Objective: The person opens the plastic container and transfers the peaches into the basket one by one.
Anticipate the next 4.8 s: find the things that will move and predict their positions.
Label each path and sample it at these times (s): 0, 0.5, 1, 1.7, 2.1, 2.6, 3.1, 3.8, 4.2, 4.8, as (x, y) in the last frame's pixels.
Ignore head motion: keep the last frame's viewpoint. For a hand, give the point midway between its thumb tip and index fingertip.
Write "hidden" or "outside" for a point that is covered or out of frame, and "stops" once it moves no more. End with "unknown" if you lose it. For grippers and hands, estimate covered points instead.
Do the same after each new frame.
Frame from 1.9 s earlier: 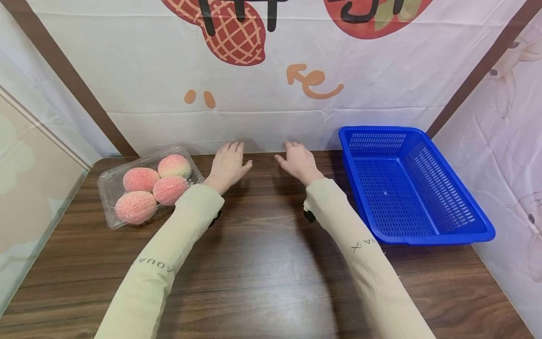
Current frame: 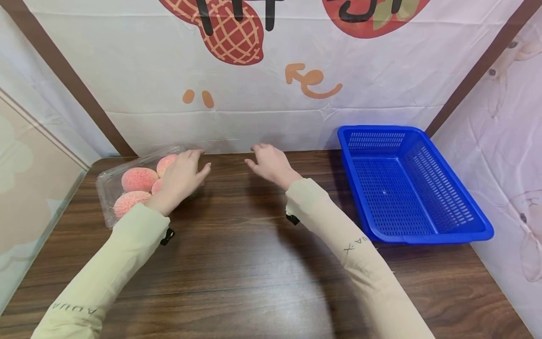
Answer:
left hand: (196, 157) (185, 158) (174, 161) (162, 163) (154, 166) (143, 169) (132, 172) (110, 176) (97, 181) (85, 189)
right hand: (238, 155) (231, 156) (223, 159) (211, 162) (206, 164) (200, 167) (197, 167) (193, 166) (192, 166) (188, 167)

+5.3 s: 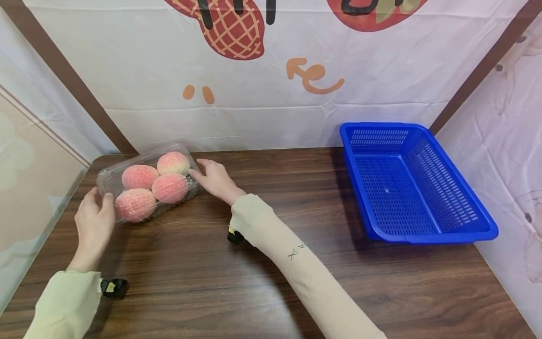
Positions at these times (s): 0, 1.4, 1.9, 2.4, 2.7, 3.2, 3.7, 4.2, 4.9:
clear plastic clamshell container of peaches: (151, 183) (153, 182) (155, 182) (158, 182) (160, 181) (163, 180) (168, 179) (173, 178) (179, 178)
left hand: (90, 191) (101, 194) (100, 191) (106, 191) (106, 189) (111, 187) (114, 186) (119, 185) (128, 183)
right hand: (182, 164) (178, 167) (180, 167) (183, 167) (185, 168) (189, 168) (194, 168) (198, 168) (206, 170)

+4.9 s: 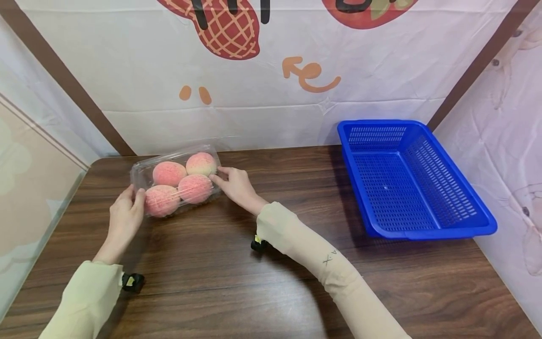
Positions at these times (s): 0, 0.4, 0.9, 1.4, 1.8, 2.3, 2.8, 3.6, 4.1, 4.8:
clear plastic clamshell container of peaches: (177, 180) (182, 179) (186, 179) (191, 178) (194, 178) (199, 178) (204, 178) (213, 178) (218, 178) (225, 179)
left hand: (125, 186) (130, 184) (135, 183) (142, 181) (145, 181) (149, 180) (156, 180) (165, 179) (171, 179) (179, 179)
right hand: (204, 171) (208, 171) (212, 172) (216, 173) (219, 174) (224, 174) (229, 175) (237, 176) (242, 177) (249, 179)

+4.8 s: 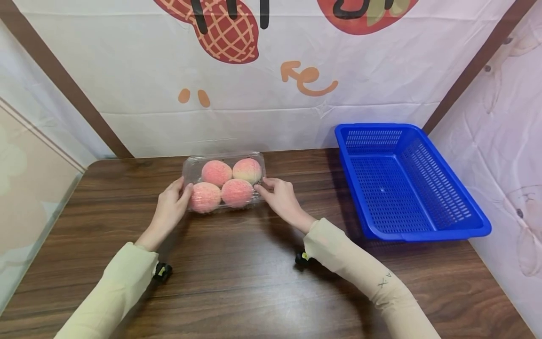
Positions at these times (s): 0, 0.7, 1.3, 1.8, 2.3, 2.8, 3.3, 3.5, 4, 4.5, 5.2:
clear plastic clamshell container of peaches: (224, 181) (232, 182) (238, 183) (242, 184) (246, 185) (248, 187) stops
left hand: (177, 180) (187, 181) (192, 182) (196, 184) (199, 186) (202, 187) (205, 188) (205, 188) (202, 187) (199, 187) (195, 187)
right hand: (248, 181) (256, 183) (262, 185) (266, 187) (270, 188) (274, 191) stops

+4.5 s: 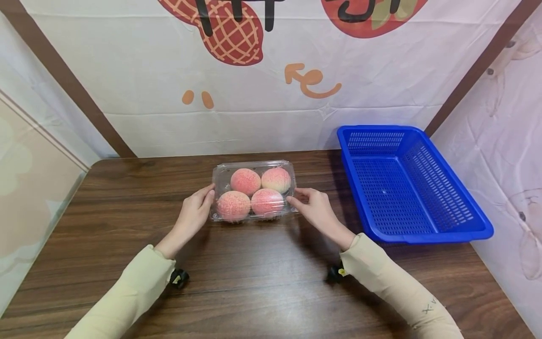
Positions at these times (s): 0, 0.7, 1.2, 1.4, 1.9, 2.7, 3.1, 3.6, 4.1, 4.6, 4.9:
left hand: (203, 187) (198, 188) (199, 193) (199, 195) (199, 197) (201, 205) (199, 208) (200, 209) (200, 210) stops

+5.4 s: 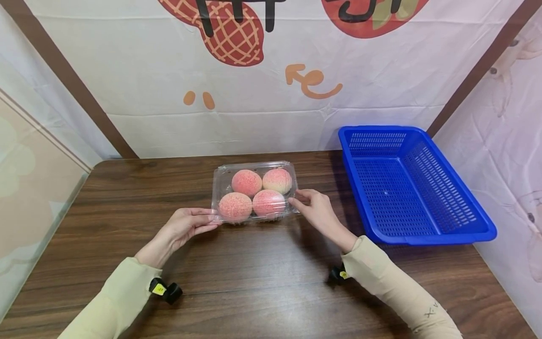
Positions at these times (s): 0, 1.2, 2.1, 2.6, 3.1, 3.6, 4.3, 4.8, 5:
left hand: (204, 215) (204, 216) (203, 215) (201, 208) (202, 208) (201, 207) (202, 204) stops
right hand: (282, 194) (282, 194) (282, 194) (282, 193) (283, 194) (290, 193) (292, 199) (290, 202) (290, 203)

